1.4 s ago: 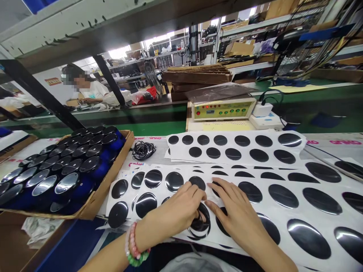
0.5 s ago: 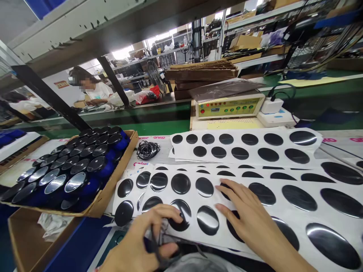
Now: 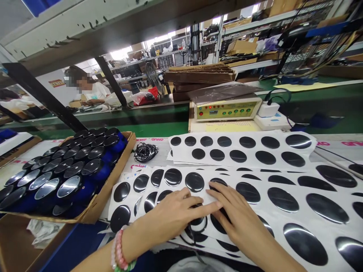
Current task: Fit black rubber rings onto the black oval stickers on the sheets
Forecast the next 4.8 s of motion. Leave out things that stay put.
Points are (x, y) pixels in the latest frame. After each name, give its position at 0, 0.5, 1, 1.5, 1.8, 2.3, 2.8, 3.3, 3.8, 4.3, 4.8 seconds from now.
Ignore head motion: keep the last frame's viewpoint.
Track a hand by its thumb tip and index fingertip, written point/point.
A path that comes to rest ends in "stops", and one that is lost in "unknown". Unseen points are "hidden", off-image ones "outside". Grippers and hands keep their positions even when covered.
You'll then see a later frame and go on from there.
bunch of black rubber rings: (195, 225) (199, 227) (202, 231) (147, 224) (202, 221) (190, 231) (149, 150) hidden hidden hidden hidden
left hand: (184, 209)/(216, 203) (184, 214)/(206, 205) (192, 211)/(203, 216) (146, 223)/(146, 221) (190, 213)/(200, 217) (182, 245)/(187, 234) (150, 144)/(149, 146) (145, 141)/(126, 118) (203, 188)/(210, 183) (197, 188)/(203, 182) (165, 170)/(154, 179)
right hand: (212, 206)/(204, 193) (217, 211)/(209, 196) (218, 214)/(208, 199) (218, 214)/(209, 199) (218, 214)/(209, 199) (217, 214)/(208, 200) (216, 213)/(209, 199) (218, 217)/(210, 199) (217, 215)/(208, 200) stops

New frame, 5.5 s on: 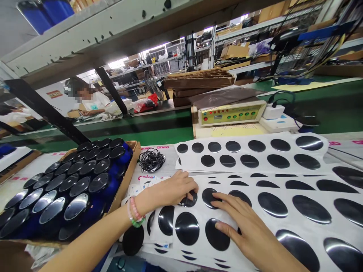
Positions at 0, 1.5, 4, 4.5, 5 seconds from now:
white sheet of black oval stickers: (289, 225) (289, 225) (274, 228) (275, 220) (262, 193)
bunch of black rubber rings: (186, 198) (190, 221) (166, 210) (189, 215) (172, 158)
left hand: (187, 192)/(197, 195) (184, 214)/(192, 214) (172, 209)/(161, 207) (180, 207)/(187, 215) (173, 157)/(171, 163)
right hand: (218, 222)/(210, 206) (219, 221)/(212, 207) outside/(360, 189) outside/(358, 188) (319, 184)/(322, 186)

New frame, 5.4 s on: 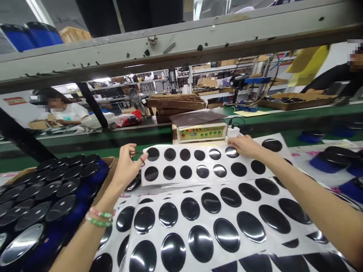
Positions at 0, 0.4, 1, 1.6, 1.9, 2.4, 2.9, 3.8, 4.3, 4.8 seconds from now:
white sheet of black oval stickers: (200, 162) (207, 166) stops
white sheet of black oval stickers: (213, 218) (213, 218) (210, 228) (208, 238) (228, 230) (206, 235) stops
bunch of black rubber rings: (136, 156) (127, 174) (124, 173) hidden hidden hidden hidden hidden hidden hidden
bunch of black rubber rings: hidden hidden hidden hidden hidden hidden (329, 249) (255, 216) (267, 212) (346, 213)
left hand: (143, 155)/(135, 154) (130, 169)/(125, 168) (126, 162)/(124, 168) (234, 232)/(234, 210) (253, 251)/(253, 215) (253, 249)/(251, 213) (257, 252)/(251, 214) (259, 253)/(250, 218) (261, 255)/(251, 217) (259, 257)/(240, 205)
right hand: (231, 144)/(232, 147) (199, 153)/(198, 149) unknown

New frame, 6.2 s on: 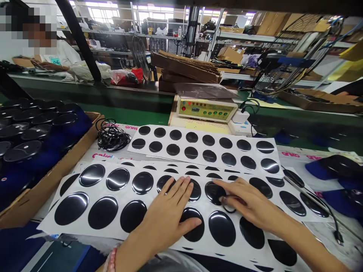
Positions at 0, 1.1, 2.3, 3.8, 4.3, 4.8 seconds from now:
bunch of black rubber rings: (228, 202) hidden hidden (207, 204) (200, 198) (199, 199)
left hand: (200, 221)/(196, 186) (202, 221)/(197, 186) (198, 220)/(195, 183) (169, 204)/(173, 186) stops

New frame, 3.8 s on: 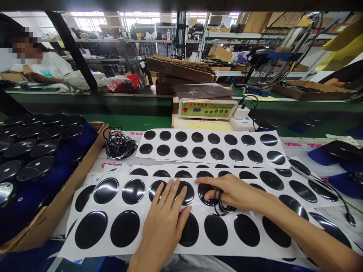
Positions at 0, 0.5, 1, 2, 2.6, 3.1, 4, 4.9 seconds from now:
bunch of black rubber rings: (223, 201) (215, 196) (215, 198) (193, 198) (188, 197) (189, 198) (217, 249) (234, 225)
left hand: (186, 206)/(187, 187) (187, 206)/(188, 188) (186, 205)/(187, 187) (174, 206)/(165, 181) (175, 204)/(166, 182) (175, 204)/(166, 183) (158, 208)/(167, 197) (196, 225)/(199, 207)
right hand: (215, 191)/(203, 190) (213, 188)/(197, 188) (222, 190)/(200, 183) (194, 193)/(174, 186) (191, 192)/(178, 193) (187, 191)/(176, 191) (220, 248)/(211, 247) (223, 199)/(207, 195)

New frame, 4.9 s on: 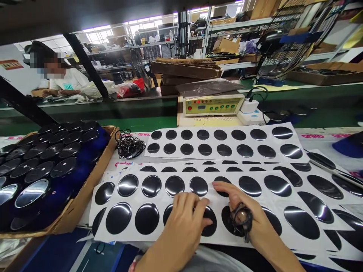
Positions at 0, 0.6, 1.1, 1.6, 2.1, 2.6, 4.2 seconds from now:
bunch of black rubber rings: (242, 220) (214, 233) (225, 219) (237, 201) (184, 190) (197, 191) hidden
left hand: (203, 219)/(206, 203) (204, 239)/(189, 185) (209, 250)/(186, 184) (183, 220)/(164, 177) (177, 208)/(150, 171) (177, 209)/(154, 172) (163, 196)/(168, 185)
right hand: (230, 194)/(214, 191) (220, 223)/(201, 212) unknown

